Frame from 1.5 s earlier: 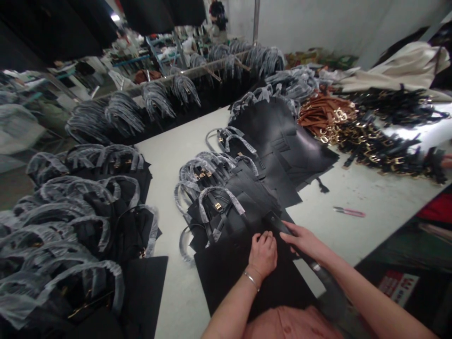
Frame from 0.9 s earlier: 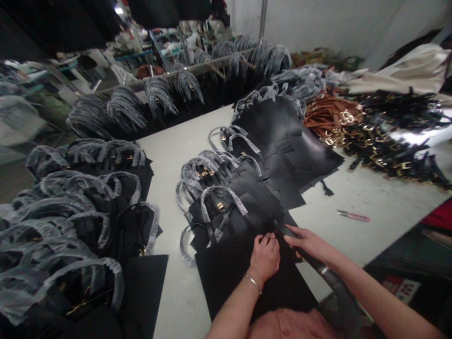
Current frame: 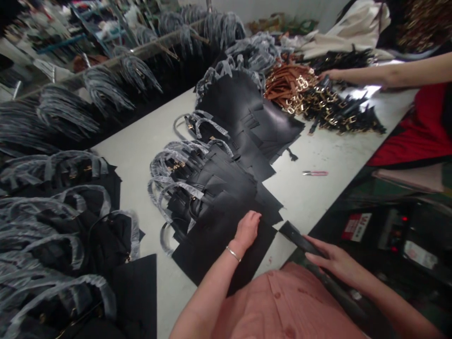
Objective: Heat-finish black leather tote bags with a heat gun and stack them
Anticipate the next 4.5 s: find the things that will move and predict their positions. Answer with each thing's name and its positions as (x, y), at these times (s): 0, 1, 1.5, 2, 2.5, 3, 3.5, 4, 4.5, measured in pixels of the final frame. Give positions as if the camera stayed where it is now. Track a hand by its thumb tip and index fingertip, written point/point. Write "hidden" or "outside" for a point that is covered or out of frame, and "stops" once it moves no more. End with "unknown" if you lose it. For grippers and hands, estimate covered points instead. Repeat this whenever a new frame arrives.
black heat gun nozzle with hose: (313, 250) (314, 253) (307, 254) (308, 254) (311, 244) (288, 225) (314, 213) (307, 223) (312, 211)
left hand: (256, 220)/(262, 215) (266, 224)/(270, 227) (261, 228)/(265, 222) (260, 227)/(264, 220) (260, 223)/(263, 214) (258, 220)/(258, 212) (263, 218)/(268, 208) (269, 216)/(273, 208) (270, 207)/(275, 205)
right hand: (306, 252)/(301, 237) (307, 255)/(302, 238) (294, 250)/(286, 237) (295, 254)/(287, 239) (303, 241)/(298, 228) (277, 220)/(274, 212) (302, 209)/(299, 201) (296, 216)/(290, 210) (301, 204)/(300, 196)

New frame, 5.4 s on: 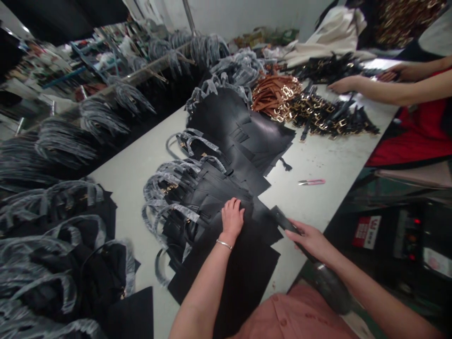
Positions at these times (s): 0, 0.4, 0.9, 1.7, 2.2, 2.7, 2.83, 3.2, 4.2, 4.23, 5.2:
black heat gun nozzle with hose: (297, 236) (284, 234) (278, 232) (275, 227) (276, 244) (268, 234) (273, 223) (269, 220) (271, 210) (272, 211) (284, 213)
left hand: (242, 209)/(241, 202) (243, 221)/(242, 212) (244, 219)/(241, 208) (232, 231)/(240, 228) (238, 235)/(241, 230) (241, 236)/(242, 229) (245, 239)/(241, 229) (236, 217)/(237, 209) (243, 215)/(241, 202) (243, 216)/(241, 202) (243, 207)/(241, 198)
right hand: (287, 230)/(284, 220) (273, 230)/(269, 219) (264, 227)/(260, 218) (259, 219)/(256, 215) (263, 241)/(261, 229) (257, 229)/(256, 219) (260, 220)/(259, 211) (257, 215)/(256, 211) (257, 205)/(254, 203) (256, 205)/(254, 202) (273, 207)/(273, 200)

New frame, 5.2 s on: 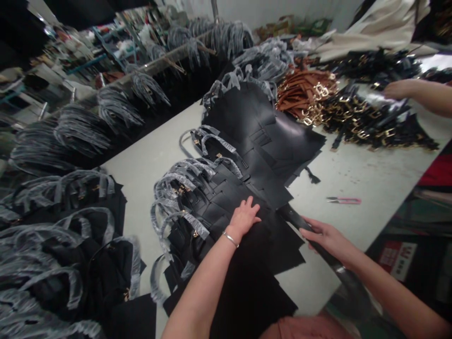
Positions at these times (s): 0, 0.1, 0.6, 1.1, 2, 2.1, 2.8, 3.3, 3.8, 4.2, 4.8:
black heat gun nozzle with hose: (313, 236) (312, 236) (296, 224) (315, 230) (302, 230) (297, 226) (296, 223) (292, 218) (310, 216) (310, 226) (303, 221)
left hand: (260, 220)/(258, 209) (260, 223)/(259, 210) (260, 216)/(262, 214) (271, 214)/(269, 217) (257, 205)/(262, 203) (257, 205)/(263, 203) (256, 205)/(260, 201) (254, 203)/(259, 202) (255, 201)/(258, 200) (262, 203)/(261, 205) (260, 190)/(264, 190)
right hand: (300, 228)/(297, 217) (298, 229)/(296, 217) (285, 215)/(282, 206) (306, 224)/(305, 214) (289, 223)/(283, 217) (287, 220)/(281, 213) (285, 217)/(280, 212) (283, 213)/(278, 207) (294, 208)/(291, 200) (299, 220)/(296, 210) (291, 213)/(284, 207)

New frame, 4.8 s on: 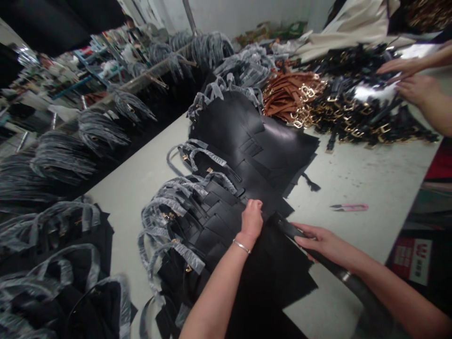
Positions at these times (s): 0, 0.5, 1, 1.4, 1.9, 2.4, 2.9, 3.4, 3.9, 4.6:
black heat gun nozzle with hose: (309, 244) (292, 230) (308, 230) (295, 237) (260, 219) (250, 214) (230, 214) (224, 205) (230, 226) (226, 211)
left hand: (257, 207)/(261, 206) (244, 220)/(245, 213) (244, 221)/(246, 216) (235, 217)/(233, 208) (223, 216)/(211, 206) (219, 218)/(211, 209) (224, 235)/(216, 225) (221, 236)/(215, 225) (222, 236)/(211, 225) (222, 235)/(211, 226)
right hand: (293, 237)/(285, 225) (279, 224)/(273, 219) (289, 222)/(282, 214) (280, 231)/(276, 220) (242, 210)/(242, 205) (234, 207)/(237, 198) (213, 208)/(216, 205) (208, 199)/(210, 198) (212, 221)/(214, 215) (206, 204)/(211, 195)

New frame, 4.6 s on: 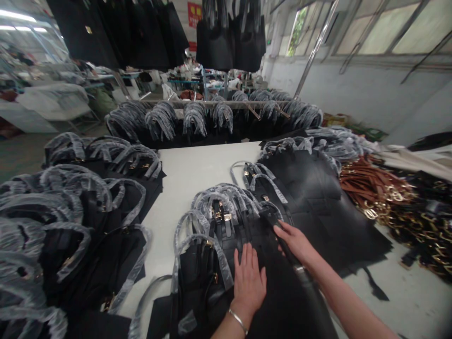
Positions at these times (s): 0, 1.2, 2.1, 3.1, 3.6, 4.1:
black heat gun nozzle with hose: (288, 249) (296, 279) (319, 312) (321, 305) (302, 279) (300, 269)
left hand: (266, 268)/(256, 249) (265, 268)/(257, 251) (266, 238)/(266, 239) (267, 244)/(271, 236) (268, 242)/(269, 234) (268, 240)/(269, 234)
right hand: (274, 229)/(274, 222) (278, 261)/(272, 252) (308, 293)/(303, 279) (308, 284)/(301, 269) (293, 258)/(288, 248) (291, 256)/(287, 245)

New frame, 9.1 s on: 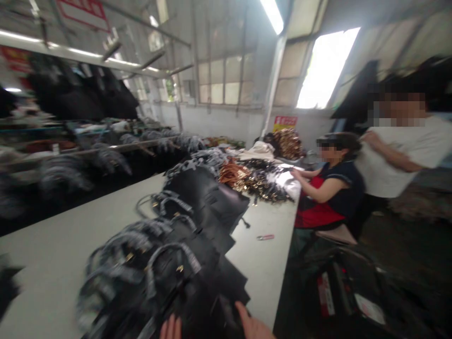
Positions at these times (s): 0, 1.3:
black heat gun nozzle with hose: (237, 322) outside
left hand: (203, 323)/(198, 293) outside
right hand: (244, 333)/(241, 310) outside/(191, 331)

